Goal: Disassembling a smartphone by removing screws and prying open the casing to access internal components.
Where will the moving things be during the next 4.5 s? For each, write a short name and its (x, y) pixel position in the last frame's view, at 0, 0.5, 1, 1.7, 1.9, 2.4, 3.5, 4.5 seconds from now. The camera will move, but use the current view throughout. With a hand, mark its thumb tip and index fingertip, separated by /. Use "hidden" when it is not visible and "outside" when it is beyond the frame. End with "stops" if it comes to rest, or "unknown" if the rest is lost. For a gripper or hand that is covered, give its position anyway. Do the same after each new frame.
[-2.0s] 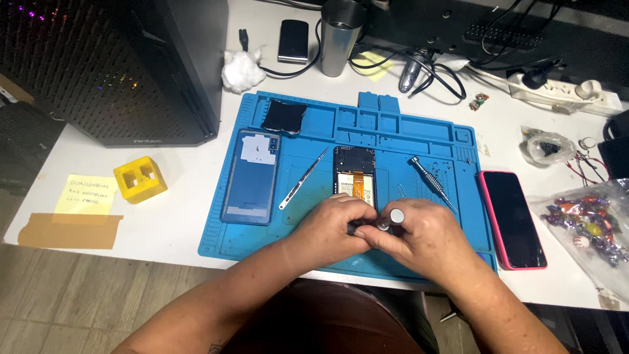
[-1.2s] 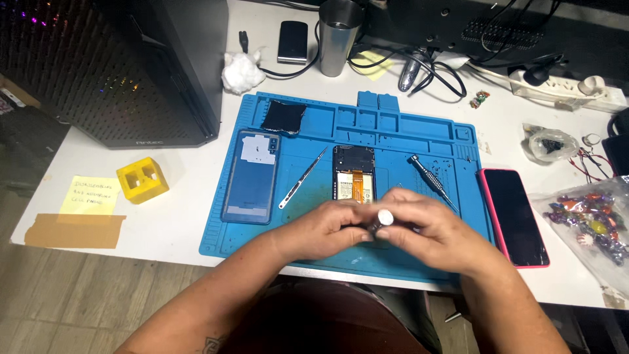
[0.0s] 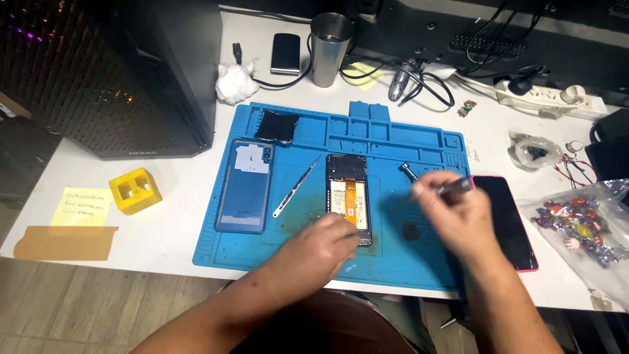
dark gray precision screwdriver with silver cap: (444, 189) (415, 161) (414, 160) (418, 162) (416, 160) (415, 160) (420, 174) (391, 251)
left hand: (354, 254)/(357, 245) (348, 253)/(360, 243) (349, 256)/(357, 246) (349, 252)/(345, 245) (348, 252)/(348, 242) (349, 253)/(347, 244) (341, 250)/(343, 241) (333, 253)/(341, 239)
right hand: (416, 189)/(418, 190) (403, 164)/(405, 152) (401, 164)/(403, 152) (406, 164)/(409, 153) (404, 162)/(407, 151) (402, 163)/(404, 151) (408, 178)/(410, 165) (384, 258)/(381, 246)

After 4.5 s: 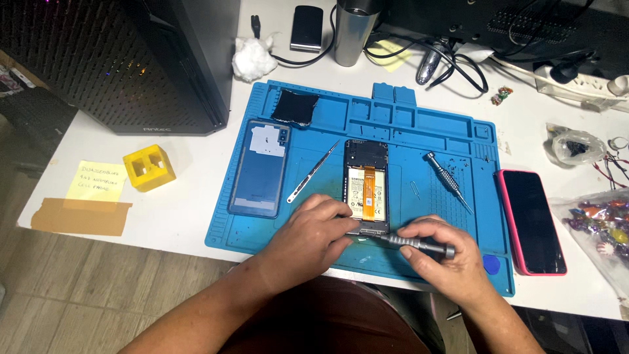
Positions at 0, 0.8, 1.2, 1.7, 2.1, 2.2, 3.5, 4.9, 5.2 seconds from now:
dark gray precision screwdriver with silver cap: (411, 243) (410, 243) (409, 242) (410, 241) (409, 240) (409, 240) (402, 235) (386, 212) (379, 205)
left hand: (349, 241)/(358, 227) (350, 238)/(358, 231) (353, 235)/(359, 233) (349, 238)/(362, 230) (355, 240)/(358, 232) (354, 240)/(359, 232) (356, 240)/(362, 230) (369, 228)/(378, 225) (374, 238)/(373, 223)
right hand: (403, 250)/(400, 236) (402, 250)/(399, 237) (401, 248)/(399, 237) (401, 248)/(398, 235) (400, 247)/(398, 234) (401, 246)/(399, 235) (390, 241)/(393, 227) (373, 226)/(370, 199) (362, 222)/(382, 215)

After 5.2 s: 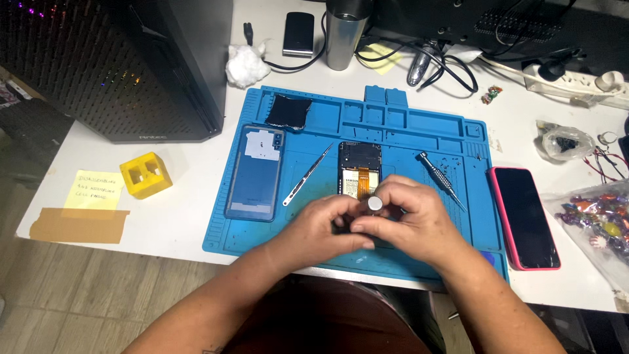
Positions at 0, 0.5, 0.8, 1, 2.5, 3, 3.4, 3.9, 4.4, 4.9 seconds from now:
dark gray precision screwdriver with silver cap: (371, 207) (377, 210) (381, 216) (383, 220) (460, 170) (461, 145) (449, 145) (445, 144) (441, 147) (441, 147)
left hand: (367, 239)/(366, 225) (365, 246)/(360, 227) (365, 227)/(367, 231) (361, 229)/(358, 235) (350, 249)/(364, 235) (348, 248)/(362, 239) (342, 245)/(360, 233) (343, 246)/(361, 233) (344, 246)/(357, 235) (344, 246)/(356, 236)
right hand: (355, 225)/(374, 217) (348, 233)/(356, 217) (360, 231)/(351, 215) (371, 230)/(354, 220) (443, 159)/(441, 163) (449, 145)/(455, 137) (436, 148)/(440, 139) (433, 146)/(437, 137) (430, 150)/(434, 140) (430, 149)/(434, 141)

